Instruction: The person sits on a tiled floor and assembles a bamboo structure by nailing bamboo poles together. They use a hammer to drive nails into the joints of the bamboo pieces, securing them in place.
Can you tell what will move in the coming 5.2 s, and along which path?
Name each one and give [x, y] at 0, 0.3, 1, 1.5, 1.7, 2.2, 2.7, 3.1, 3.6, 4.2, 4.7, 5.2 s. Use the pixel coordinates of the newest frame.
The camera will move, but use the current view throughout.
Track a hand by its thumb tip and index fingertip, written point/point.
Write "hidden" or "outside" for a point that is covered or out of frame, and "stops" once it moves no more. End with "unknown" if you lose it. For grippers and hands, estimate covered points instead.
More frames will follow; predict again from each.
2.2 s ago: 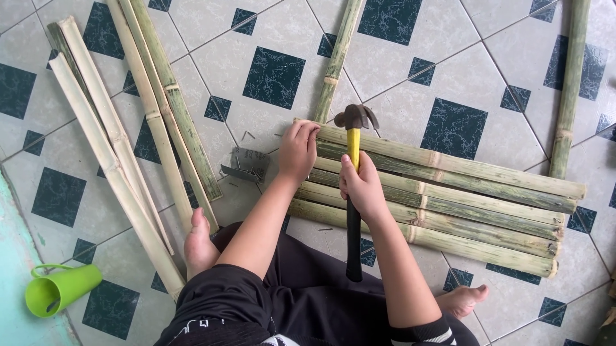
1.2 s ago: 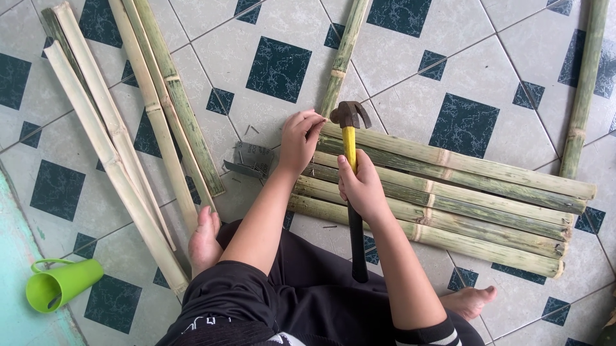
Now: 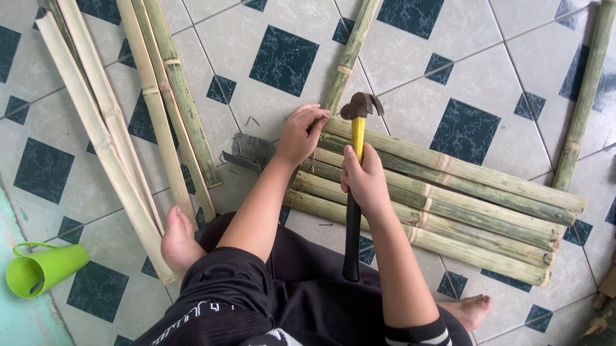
claw hammer with yellow and black handle: [357, 157] [347, 157] [338, 156] [347, 153] [345, 153] [346, 153] [338, 155] [336, 157] [335, 158] stops
right hand: [350, 147]/[345, 155] [339, 152]/[337, 158] [334, 152]/[332, 164] [341, 147]/[334, 160] [342, 147]/[334, 160] [341, 147]/[334, 160] [335, 153]/[333, 167] [331, 156]/[331, 170] [329, 157]/[331, 174] [331, 159]/[331, 179] stops

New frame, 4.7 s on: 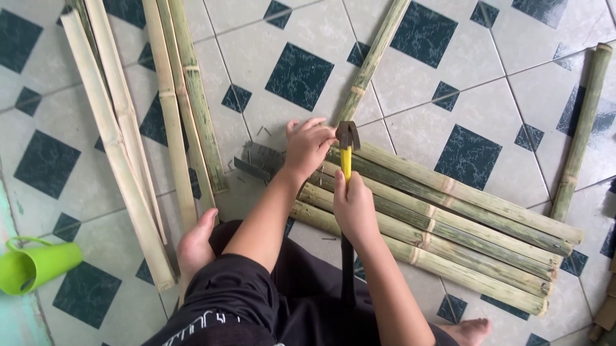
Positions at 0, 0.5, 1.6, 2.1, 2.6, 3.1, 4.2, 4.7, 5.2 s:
claw hammer with yellow and black handle: [346, 173] [346, 176] [347, 174] [383, 169] [392, 168] [400, 168] [412, 171] [452, 182] [456, 177]
pale split bamboo slat: [453, 187] [453, 188] [454, 186] [453, 187] [455, 186] [461, 191] [457, 164] [470, 154] [488, 183]
left hand: [336, 136]/[335, 136] [335, 137]/[335, 139] [338, 134]/[335, 137] [339, 137]/[337, 136] [334, 143]/[334, 116] [331, 145]/[335, 141] [315, 93]/[332, 86] [306, 91]/[326, 88] [303, 100]/[324, 100]
right hand: [342, 172]/[341, 193] [342, 174]/[342, 196] [340, 171]/[340, 191] [378, 163]/[369, 184] [388, 162]/[376, 181] [398, 161]/[383, 176] [413, 159]/[396, 174] [451, 165]/[437, 169] [462, 160]/[450, 149]

